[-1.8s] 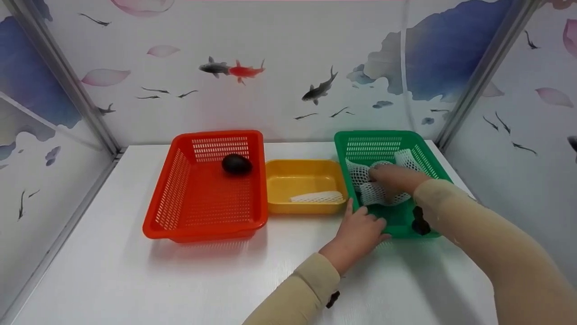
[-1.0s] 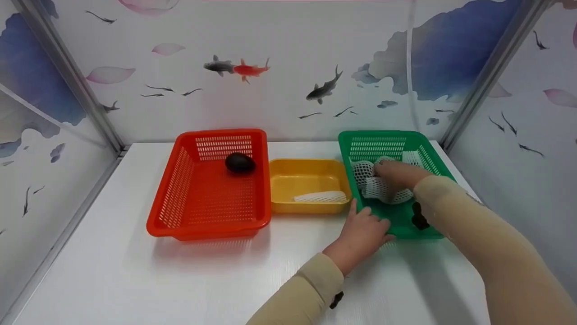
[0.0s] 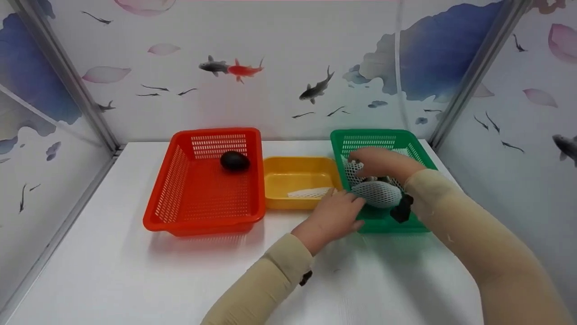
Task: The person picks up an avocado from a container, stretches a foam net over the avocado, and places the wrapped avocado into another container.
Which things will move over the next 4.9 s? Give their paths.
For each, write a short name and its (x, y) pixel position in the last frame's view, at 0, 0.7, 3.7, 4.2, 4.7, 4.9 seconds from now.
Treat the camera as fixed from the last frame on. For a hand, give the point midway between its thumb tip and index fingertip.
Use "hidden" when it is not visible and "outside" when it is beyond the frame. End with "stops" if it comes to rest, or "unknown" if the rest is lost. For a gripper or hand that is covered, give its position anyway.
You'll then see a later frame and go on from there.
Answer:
left hand: (367, 214) (294, 188) unknown
right hand: (355, 171) (301, 182) unknown

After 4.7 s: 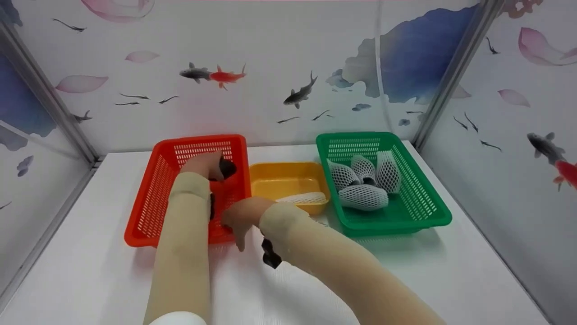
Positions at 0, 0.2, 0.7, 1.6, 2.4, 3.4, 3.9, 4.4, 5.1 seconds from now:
dark avocado: (225, 168) (225, 169) (226, 170) (272, 196) (289, 220) (293, 231) (293, 231) (294, 229) (289, 226)
left hand: (231, 173) (228, 176) (232, 178) (273, 199) (292, 224) (289, 227) (291, 228) (293, 225) (290, 212)
right hand: (237, 239) (232, 229) (263, 187) (289, 200) (301, 224) (304, 231) (302, 229) (302, 224) (304, 207)

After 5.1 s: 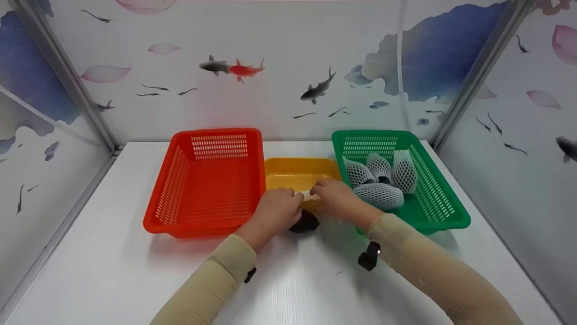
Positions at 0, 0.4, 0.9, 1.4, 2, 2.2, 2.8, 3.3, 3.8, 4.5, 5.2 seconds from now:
white foam net sleeve: (310, 195) (310, 195) (307, 199) (308, 197) (308, 195) (312, 196) (322, 213) (317, 220) (314, 225) (329, 252) (338, 256)
left hand: (304, 207) (298, 207) (298, 207) (298, 206) (299, 197) (303, 197) (311, 210) (312, 217) (316, 225) (305, 224) (306, 220)
right hand: (317, 203) (317, 206) (316, 204) (316, 203) (320, 195) (320, 192) (322, 199) (320, 220) (318, 223) (337, 252) (347, 258)

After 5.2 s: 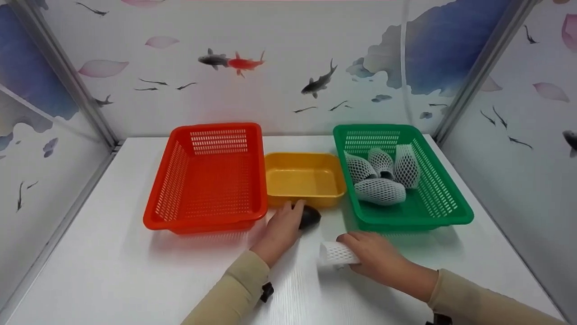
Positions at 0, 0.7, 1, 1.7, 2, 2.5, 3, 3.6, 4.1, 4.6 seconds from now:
dark avocado: (307, 218) (311, 226) (312, 232) (314, 235) (314, 231) (317, 229) (320, 227) (317, 226) stops
white foam net sleeve: (339, 254) (348, 244) (350, 243) (338, 238) (333, 231) (332, 229) (329, 227) (324, 226) stops
left hand: (307, 215) (314, 226) (315, 233) (317, 235) (317, 233) (316, 229) (316, 229) (314, 226) (315, 220) (311, 225)
right hand: (348, 255) (359, 246) (359, 246) (344, 239) (339, 233) (337, 231) (328, 229) (321, 227) stops

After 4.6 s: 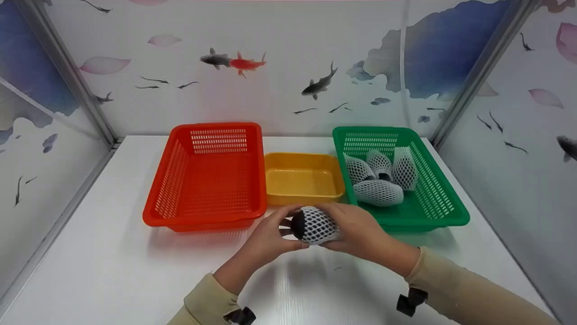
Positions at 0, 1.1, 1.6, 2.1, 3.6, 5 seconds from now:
dark avocado: (312, 225) (319, 222) (321, 222) (321, 224) (328, 204) (402, 203)
white foam net sleeve: (318, 225) (320, 222) (319, 222) (316, 222) (324, 200) (399, 203)
left hand: (310, 224) (308, 221) (310, 219) (315, 208) (320, 202) (374, 224)
right hand: (320, 225) (319, 223) (316, 224) (315, 226) (327, 206) (407, 204)

